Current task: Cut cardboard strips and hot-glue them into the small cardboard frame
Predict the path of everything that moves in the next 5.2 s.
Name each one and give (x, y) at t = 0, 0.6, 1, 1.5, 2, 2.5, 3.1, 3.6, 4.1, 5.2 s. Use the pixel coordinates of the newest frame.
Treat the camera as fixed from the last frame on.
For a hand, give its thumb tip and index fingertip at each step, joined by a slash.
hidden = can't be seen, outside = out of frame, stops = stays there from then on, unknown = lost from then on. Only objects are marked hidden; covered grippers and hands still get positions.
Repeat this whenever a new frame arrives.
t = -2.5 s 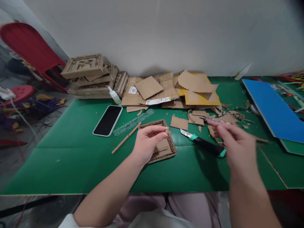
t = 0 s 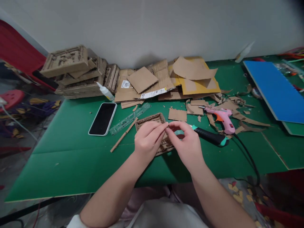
small cardboard strip: (168, 125) (167, 126) (167, 126) (166, 128) (166, 129) (167, 131) (168, 132) (167, 133) stops
left hand: (165, 130)/(170, 125) (165, 130)/(169, 125) (165, 129)/(168, 124) (164, 129)/(166, 127) (166, 132)/(167, 130) (166, 133)/(169, 131) (167, 134)/(169, 132) (167, 136)/(167, 134) (169, 137)/(169, 136) (167, 136)/(168, 137)
right hand: (167, 129)/(167, 127) (168, 128)/(167, 128) (168, 128)/(168, 129) (168, 129)/(167, 129) (169, 131)/(168, 132) (169, 134)/(168, 132) (169, 133)/(169, 134) (168, 135)/(170, 133) (169, 138)/(181, 132) (169, 139)/(180, 135)

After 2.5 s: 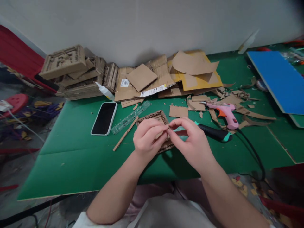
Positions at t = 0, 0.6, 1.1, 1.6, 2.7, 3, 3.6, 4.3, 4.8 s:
left hand: (167, 130)/(169, 129) (168, 132)/(169, 129) (168, 133)/(168, 131) (170, 134)/(170, 134) (168, 134)/(169, 134) stops
right hand: (170, 131)/(169, 129) (170, 130)/(170, 131) (169, 133)/(171, 130) (170, 135)/(182, 129) (170, 136)/(181, 132) (170, 137)/(179, 131) (169, 137)/(182, 131) (170, 139)/(182, 135) (178, 142)/(183, 136)

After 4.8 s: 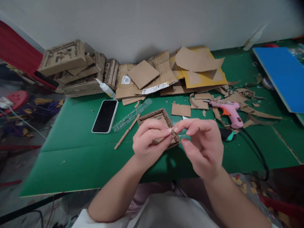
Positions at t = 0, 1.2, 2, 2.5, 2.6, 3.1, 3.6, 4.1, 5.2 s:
right hand: (183, 141)/(189, 135) (191, 136)/(198, 134) (191, 139)/(199, 137) (188, 143)/(194, 141) (191, 140)/(198, 139) (195, 142)/(203, 142) (196, 141)/(204, 140) (194, 143)/(201, 142) (189, 149)/(192, 146)

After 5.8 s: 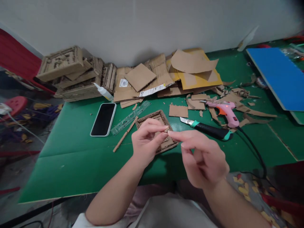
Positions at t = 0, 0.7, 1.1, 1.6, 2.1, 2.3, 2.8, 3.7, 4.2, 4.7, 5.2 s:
small cardboard strip: (167, 130) (166, 128) (170, 129) (173, 127) (171, 130) (173, 130) (176, 133) (177, 135) (176, 135) (175, 136) (175, 138)
left hand: (166, 134)/(166, 128) (165, 130)/(166, 129) (169, 131)/(170, 129) (172, 129)/(172, 129) (170, 130)/(170, 130) (172, 132)/(172, 131) (175, 135)/(175, 133) (175, 138)/(177, 134) (174, 137)/(175, 136) (174, 140)/(176, 138) (173, 140)/(174, 138)
right hand: (185, 155)/(182, 151) (192, 137)/(193, 136) (230, 130)/(229, 125) (209, 126)/(209, 116) (171, 133)/(172, 127) (173, 134)/(174, 130) (177, 135)/(175, 133) (179, 136)/(178, 134) (178, 137)/(177, 136) (177, 139)/(175, 136) (176, 140)/(173, 139)

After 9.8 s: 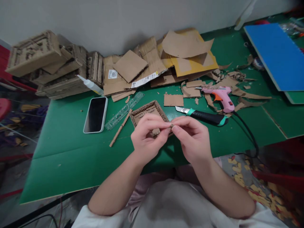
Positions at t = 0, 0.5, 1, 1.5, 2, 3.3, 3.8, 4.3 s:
pink hot glue gun: (221, 93) (221, 93) (221, 93) (221, 93) (221, 93) (221, 93) (221, 93) (228, 91)
small cardboard strip: (171, 126) (171, 126) (172, 126) (166, 121) (161, 123) (163, 124) (161, 120) (164, 117)
left hand: (170, 128)/(170, 125) (169, 128)/(171, 126) (171, 130)/(172, 125) (163, 120)/(163, 119) (161, 121)/(161, 123) (164, 125)/(158, 123) (163, 121)/(157, 119) (165, 117)/(161, 115)
right hand: (172, 127)/(172, 128) (173, 127)/(172, 127) (174, 126)/(173, 128) (192, 121)/(190, 120) (225, 119)/(225, 118) (221, 120)/(219, 119) (237, 105)/(234, 105) (221, 100)/(225, 104)

